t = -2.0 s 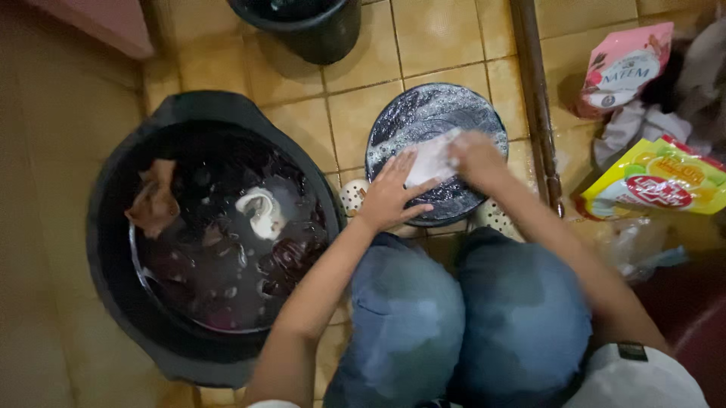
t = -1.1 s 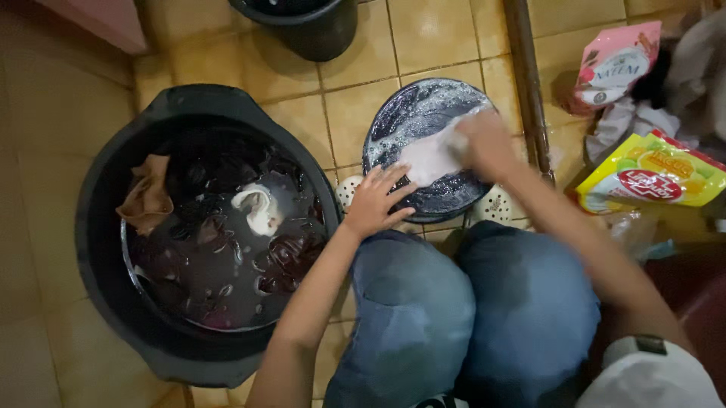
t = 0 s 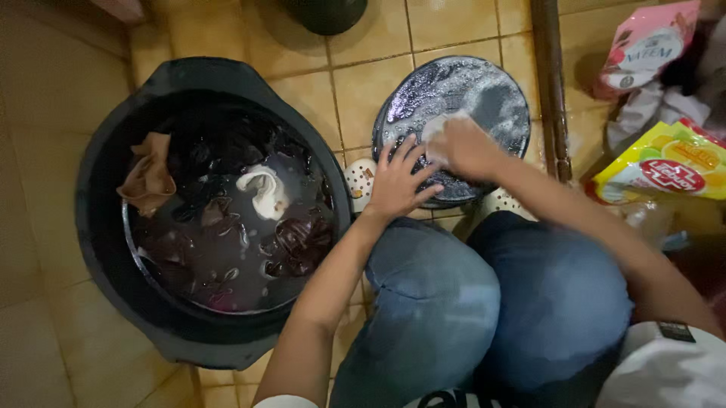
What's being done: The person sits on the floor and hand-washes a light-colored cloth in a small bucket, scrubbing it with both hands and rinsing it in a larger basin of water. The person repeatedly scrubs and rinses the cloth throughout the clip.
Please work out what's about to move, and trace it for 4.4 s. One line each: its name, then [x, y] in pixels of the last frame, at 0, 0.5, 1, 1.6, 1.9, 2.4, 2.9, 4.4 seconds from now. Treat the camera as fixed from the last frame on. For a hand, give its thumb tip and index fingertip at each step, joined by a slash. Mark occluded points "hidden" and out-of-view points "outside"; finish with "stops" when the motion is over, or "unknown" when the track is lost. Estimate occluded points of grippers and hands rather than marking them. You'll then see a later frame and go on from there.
pale pinkish-white sock: [440, 134] [455, 126] [448, 133] [447, 127] [441, 125] [446, 127] [481, 108] [443, 126]
left hand: [442, 188]/[442, 161] [443, 190]/[447, 164] [443, 196]/[448, 165] [446, 193]/[436, 145] [446, 191]/[439, 149] [447, 188]/[444, 153] [454, 168]/[454, 150] [433, 164]/[434, 145]
right hand: [439, 154]/[434, 144] [472, 117]/[478, 105] [477, 157]/[470, 145] [477, 136]/[484, 129] [446, 156]/[451, 144] [454, 161]/[462, 156] [523, 74]/[522, 86] [445, 138]/[444, 129]

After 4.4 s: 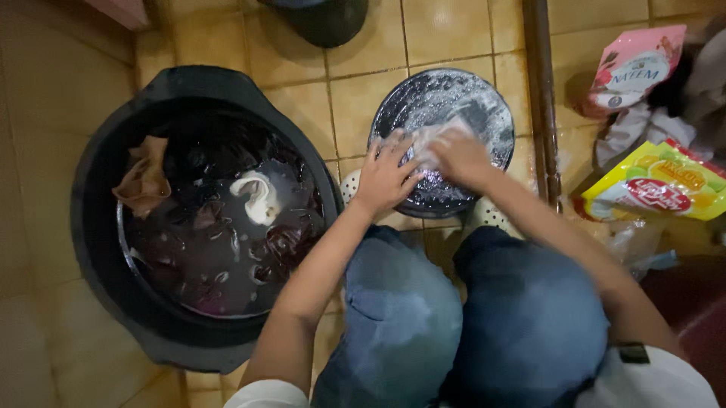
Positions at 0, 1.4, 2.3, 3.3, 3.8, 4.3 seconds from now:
pale pinkish-white sock: [433, 141] [445, 139] [505, 78] [495, 81] [565, 116] hidden
left hand: [422, 176]/[423, 158] [430, 190]/[433, 161] [520, 115]/[536, 83] [500, 87]/[487, 77] [437, 114]/[434, 117] [274, 197]/[278, 193]
right hand: [435, 152]/[434, 144] [466, 141]/[459, 124] [549, 69]/[528, 58] [523, 86]/[507, 97] [623, 130]/[607, 127] [542, 77]/[528, 79]

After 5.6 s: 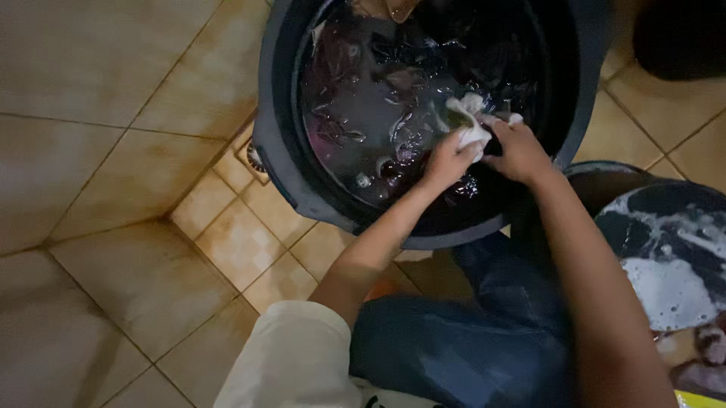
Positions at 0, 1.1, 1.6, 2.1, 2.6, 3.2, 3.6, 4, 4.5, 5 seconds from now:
cream-white sock: [470, 122] [470, 119] [568, 136] [690, 278] [684, 293] [662, 298] [641, 306] [610, 304] [624, 297] [662, 297]
left hand: [480, 142]/[475, 128] [475, 109]/[478, 106] [558, 141]/[546, 125] [667, 248]/[678, 217] [630, 284]/[660, 272] [603, 286]/[631, 280] [608, 299]/[632, 297] [604, 293]/[616, 286] [617, 295]/[629, 285] [654, 270]/[668, 251]
right hand: [486, 158]/[484, 121] [499, 91]/[486, 109] [605, 139]/[599, 134] outside [706, 349]/outside [687, 354]/[707, 347] [649, 344]/[663, 347] [615, 319]/[626, 327] [643, 317]/[637, 305] outside

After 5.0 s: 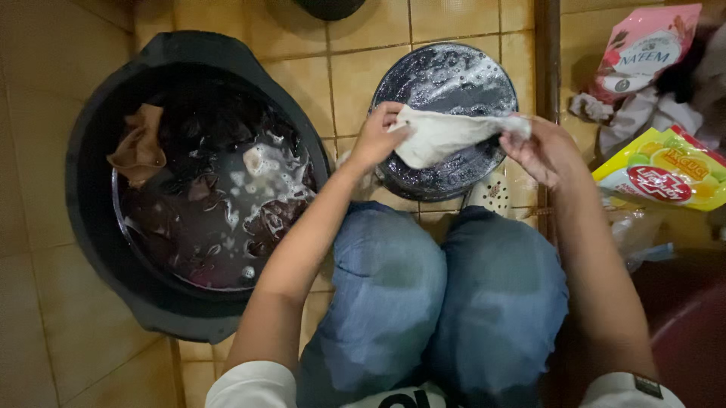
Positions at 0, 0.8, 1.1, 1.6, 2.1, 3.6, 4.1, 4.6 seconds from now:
cream-white sock: [445, 133] [432, 120] [425, 119] [433, 116] [443, 125] [451, 124] [457, 116] [458, 127]
left hand: [413, 128]/[408, 109] [412, 151]/[406, 108] [416, 156]/[403, 107] [416, 156]/[402, 107] [404, 139]/[394, 128] [442, 141]/[439, 77] [447, 151]/[429, 60] [420, 120]/[396, 63]
right hand: [527, 120]/[512, 119] [456, 95]/[467, 96] [451, 116]/[456, 116] [472, 106]/[472, 100] [524, 119]/[522, 117] [452, 156]/[450, 143] [454, 148]/[450, 137] [508, 126]/[509, 124]

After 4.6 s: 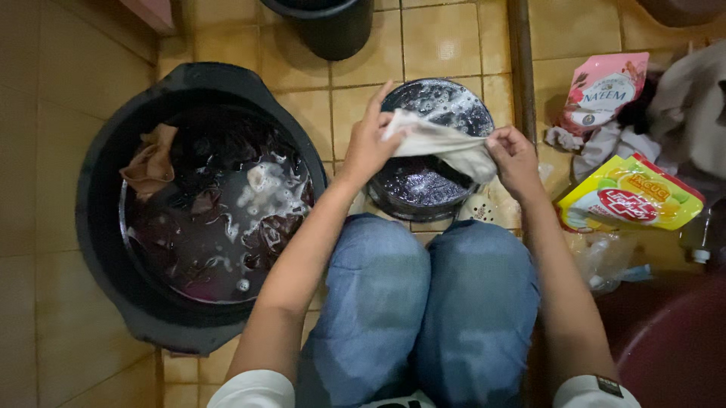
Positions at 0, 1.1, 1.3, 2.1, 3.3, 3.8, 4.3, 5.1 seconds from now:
cream-white sock: [442, 142] [426, 145] [431, 147] [441, 148] [447, 173] [464, 166] [469, 146] [423, 187]
left hand: [407, 133]/[386, 84] [390, 154]/[392, 149] [382, 135]/[380, 129] [414, 162]/[418, 157] [403, 167]/[410, 152] [439, 168]/[447, 155] [442, 157]/[457, 139] [402, 192]/[405, 182]
right hand: [488, 143]/[489, 142] [465, 163]/[468, 157] [480, 157]/[483, 148] [458, 94]/[460, 91] [430, 217]/[453, 216] [488, 186]/[493, 179] [497, 159]/[489, 153] [444, 178]/[438, 179]

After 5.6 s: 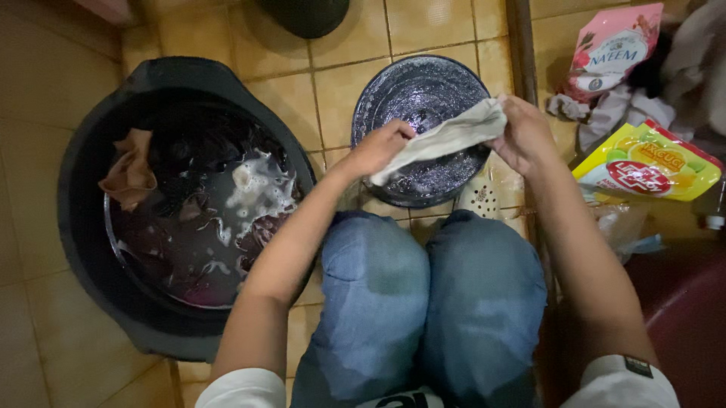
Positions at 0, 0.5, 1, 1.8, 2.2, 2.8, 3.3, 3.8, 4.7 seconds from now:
cream-white sock: [445, 137] [413, 149] [413, 143] [424, 128] [419, 130] [410, 125] [415, 130] [418, 125] [414, 124]
left hand: [403, 145]/[409, 135] [409, 166]/[409, 131] [411, 170]/[399, 121] [401, 153]/[399, 124] [398, 145]/[395, 146] [396, 158]/[398, 145] [391, 167]/[402, 155] [400, 181]/[403, 157] [401, 182]/[400, 160]
right hand: [503, 97]/[489, 102] [425, 156]/[419, 147] [427, 137]/[428, 137] [442, 101]/[445, 98] [408, 153]/[413, 148] [401, 141]/[408, 139] [422, 101]/[430, 100] [433, 98]/[435, 93] [437, 105]/[441, 107]

